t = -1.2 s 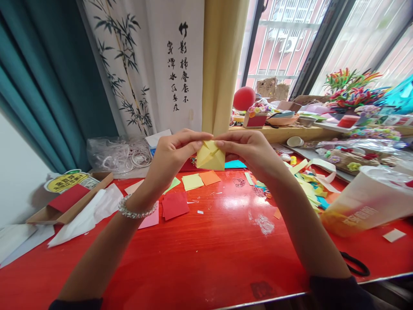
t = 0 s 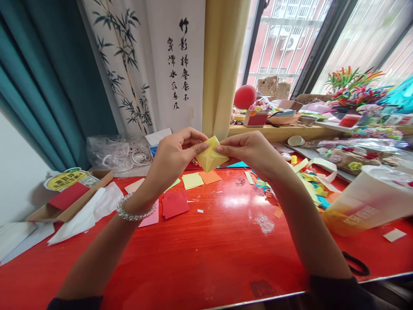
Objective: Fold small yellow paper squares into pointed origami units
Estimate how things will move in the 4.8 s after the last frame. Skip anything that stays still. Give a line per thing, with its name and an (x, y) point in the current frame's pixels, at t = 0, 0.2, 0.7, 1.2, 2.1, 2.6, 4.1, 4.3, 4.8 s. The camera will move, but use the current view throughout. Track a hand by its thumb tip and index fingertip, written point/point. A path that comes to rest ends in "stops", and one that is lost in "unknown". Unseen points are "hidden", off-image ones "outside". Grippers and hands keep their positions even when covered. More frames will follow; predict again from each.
folded yellow origami unit: (211, 154) (211, 152) (209, 140) (213, 140) (207, 161) (210, 154) (216, 142) (217, 146) (215, 147)
left hand: (212, 143)/(209, 143) (208, 134)/(208, 139) (205, 128)/(209, 131) (214, 143)/(214, 135) (221, 151)/(213, 155) (210, 142)/(203, 150) (211, 141)/(214, 138) (205, 141)/(213, 136) (209, 139)/(210, 135)
right hand: (214, 148)/(210, 152) (215, 143)/(212, 151) (214, 135)/(218, 148) (217, 136)/(221, 149) (207, 160)/(210, 165) (213, 143)/(218, 152) (223, 138)/(212, 134) (226, 140)/(213, 137) (217, 155)/(207, 143)

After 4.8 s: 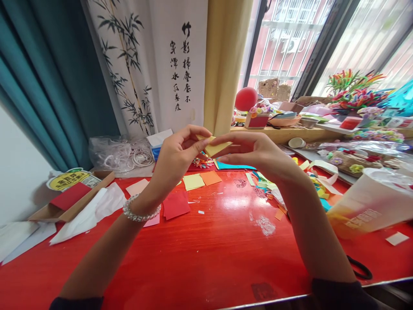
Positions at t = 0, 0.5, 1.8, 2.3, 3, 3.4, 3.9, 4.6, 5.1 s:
folded yellow origami unit: (217, 148) (207, 139) (205, 148) (204, 146) (205, 160) (204, 159) (203, 148) (201, 151) (200, 161)
left hand: (211, 140)/(212, 137) (213, 139)/(217, 121) (210, 140)/(206, 150) (215, 147)/(205, 154) (213, 154)/(206, 159) (210, 148)/(204, 154) (211, 148)/(210, 152) (213, 152)/(207, 158) (208, 151)/(204, 156)
right hand: (219, 156)/(209, 145) (207, 151)/(206, 158) (212, 147)/(209, 153) (203, 154)/(207, 165) (204, 168)/(215, 180) (204, 169)/(218, 178) (198, 161)/(212, 172) (206, 162)/(216, 176) (207, 166)/(222, 179)

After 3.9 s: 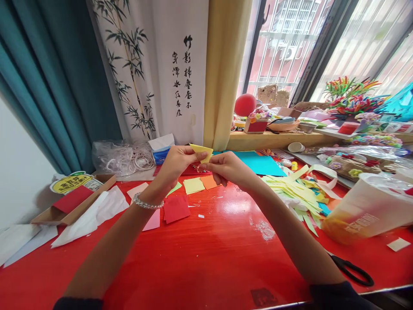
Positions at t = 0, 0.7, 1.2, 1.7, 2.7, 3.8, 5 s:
folded yellow origami unit: (203, 153) (201, 157) (200, 166) (232, 189) hidden (233, 191) (233, 191)
yellow paper square: (194, 185) (194, 185) (194, 185) (196, 185) (201, 154) (204, 147) (206, 152)
left hand: (211, 153)/(210, 157) (213, 157)/(207, 162) (209, 156)/(205, 161) (201, 188)/(198, 184) (193, 152)/(196, 152) (205, 152)/(197, 131) (202, 147)/(203, 147)
right hand: (199, 166)/(212, 176) (206, 166)/(216, 180) (207, 170)/(222, 183) (238, 187)/(245, 196) (225, 170)/(217, 183) (204, 153)/(207, 151) (202, 153)/(202, 159)

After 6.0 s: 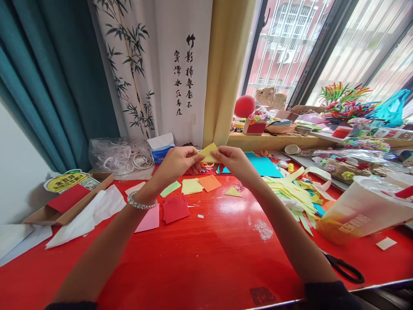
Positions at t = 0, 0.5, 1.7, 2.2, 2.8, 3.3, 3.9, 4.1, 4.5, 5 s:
yellow paper square: (209, 153) (214, 144) (208, 148) (210, 149) (209, 152) (210, 160) (203, 153) (205, 153) (209, 158) (212, 151)
left hand: (207, 155)/(202, 163) (209, 150)/(207, 157) (203, 153)/(198, 160) (204, 154)/(203, 157) (202, 145)/(198, 146) (203, 148)/(205, 137) (200, 145)/(197, 134) (207, 151)/(203, 147) (208, 154)/(213, 147) (208, 161)/(223, 150)
right hand: (211, 150)/(212, 160) (209, 150)/(209, 159) (219, 149)/(220, 157) (224, 142)/(218, 149) (216, 157)/(212, 156) (211, 160)/(210, 163) (212, 154)/(207, 156) (212, 153)/(208, 154) (216, 151)/(211, 149) (220, 141)/(214, 140)

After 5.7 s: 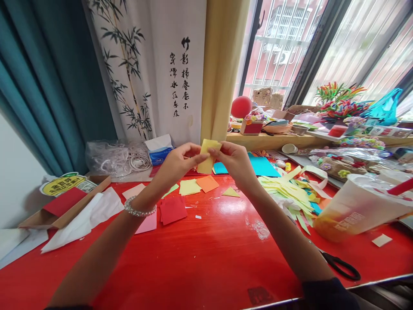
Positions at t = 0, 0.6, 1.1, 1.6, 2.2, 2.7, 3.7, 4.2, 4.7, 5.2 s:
yellow paper square: (208, 157) (204, 162) (203, 163) (203, 163) (203, 163) (206, 168) (210, 178) (219, 164) (231, 152) (206, 157)
left hand: (210, 155)/(206, 154) (207, 150)/(198, 156) (207, 151)/(200, 155) (205, 149)/(202, 154) (204, 148)/(200, 156) (209, 157)/(201, 162) (215, 162)/(205, 168) (218, 167)/(208, 174) (238, 191)/(234, 199) (201, 148)/(203, 146)
right hand: (208, 148)/(210, 156) (206, 149)/(208, 161) (206, 150)/(204, 160) (208, 151)/(204, 159) (208, 149)/(210, 162) (207, 152)/(207, 152) (208, 153)/(212, 160) (217, 144)/(222, 154) (234, 135)/(237, 142) (213, 144)/(214, 151)

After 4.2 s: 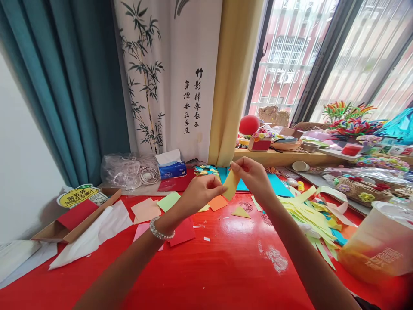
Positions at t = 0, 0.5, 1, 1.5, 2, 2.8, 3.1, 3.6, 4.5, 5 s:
yellow paper square: (232, 182) (243, 169) (220, 176) (227, 180) (224, 174) (228, 186) (227, 186) (227, 192) (228, 194) (226, 191)
left hand: (230, 186)/(219, 191) (255, 215)/(251, 224) (216, 168)/(217, 165) (233, 186)/(232, 167) (219, 169)/(221, 157) (216, 175)/(228, 169) (221, 171)/(230, 171) (227, 178)/(223, 187) (231, 183)/(226, 192) (227, 179)/(217, 190)
right hand: (229, 162)/(233, 171) (246, 153)/(249, 159) (227, 164)/(228, 170) (228, 165)/(238, 179) (234, 166)/(228, 168) (233, 163)/(229, 173) (230, 167)/(228, 176) (229, 168)/(225, 176) (224, 172)/(224, 183) (225, 170)/(225, 179)

